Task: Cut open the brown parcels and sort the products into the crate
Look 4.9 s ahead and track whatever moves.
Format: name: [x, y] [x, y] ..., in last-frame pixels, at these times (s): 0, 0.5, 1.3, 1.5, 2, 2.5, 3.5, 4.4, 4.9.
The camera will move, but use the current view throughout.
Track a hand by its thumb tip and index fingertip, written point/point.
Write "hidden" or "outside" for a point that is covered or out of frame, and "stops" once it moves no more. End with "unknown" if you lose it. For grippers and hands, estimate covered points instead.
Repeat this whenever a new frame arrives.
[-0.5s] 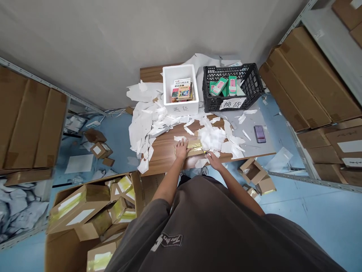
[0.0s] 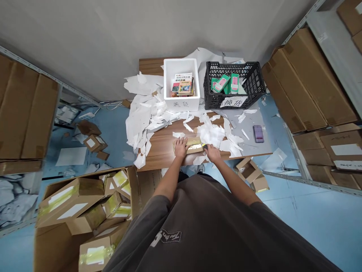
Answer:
small brown taped parcel: [191, 147] [189, 144] [184, 143] [181, 144] [181, 148] [181, 148] [182, 146] [183, 147] [188, 147]
yellow and black utility knife: [205, 147] [205, 148] [201, 144] [198, 137] [201, 147] [199, 147] [201, 148] [203, 148] [204, 148]
left hand: [190, 145]/[187, 138] [188, 145]/[182, 139] [187, 154]/[190, 150] [190, 155]/[190, 147] [192, 155]/[190, 145] [191, 156]/[188, 142] [189, 146]/[184, 136] [188, 144]/[183, 138] [188, 152]/[181, 146]
right hand: [210, 148]/[212, 147] [196, 146]/[203, 145] [193, 147]/[199, 142] [192, 140]/[198, 136] [201, 148]/[201, 150] [197, 148]/[203, 150] [202, 148]/[201, 152] unknown

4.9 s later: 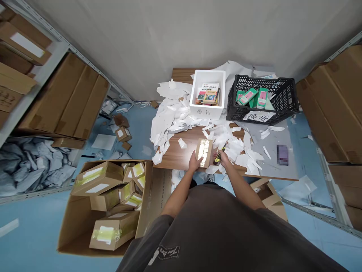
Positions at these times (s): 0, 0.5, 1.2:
small brown taped parcel: [204, 153] [204, 150] [199, 146]
yellow and black utility knife: [219, 156] [214, 159] [215, 162]
left hand: [203, 157]/[196, 150] [199, 153]/[199, 153] [197, 151]/[193, 147]
right hand: [214, 148]/[214, 150] [211, 153]/[209, 150] [211, 160]/[207, 154]

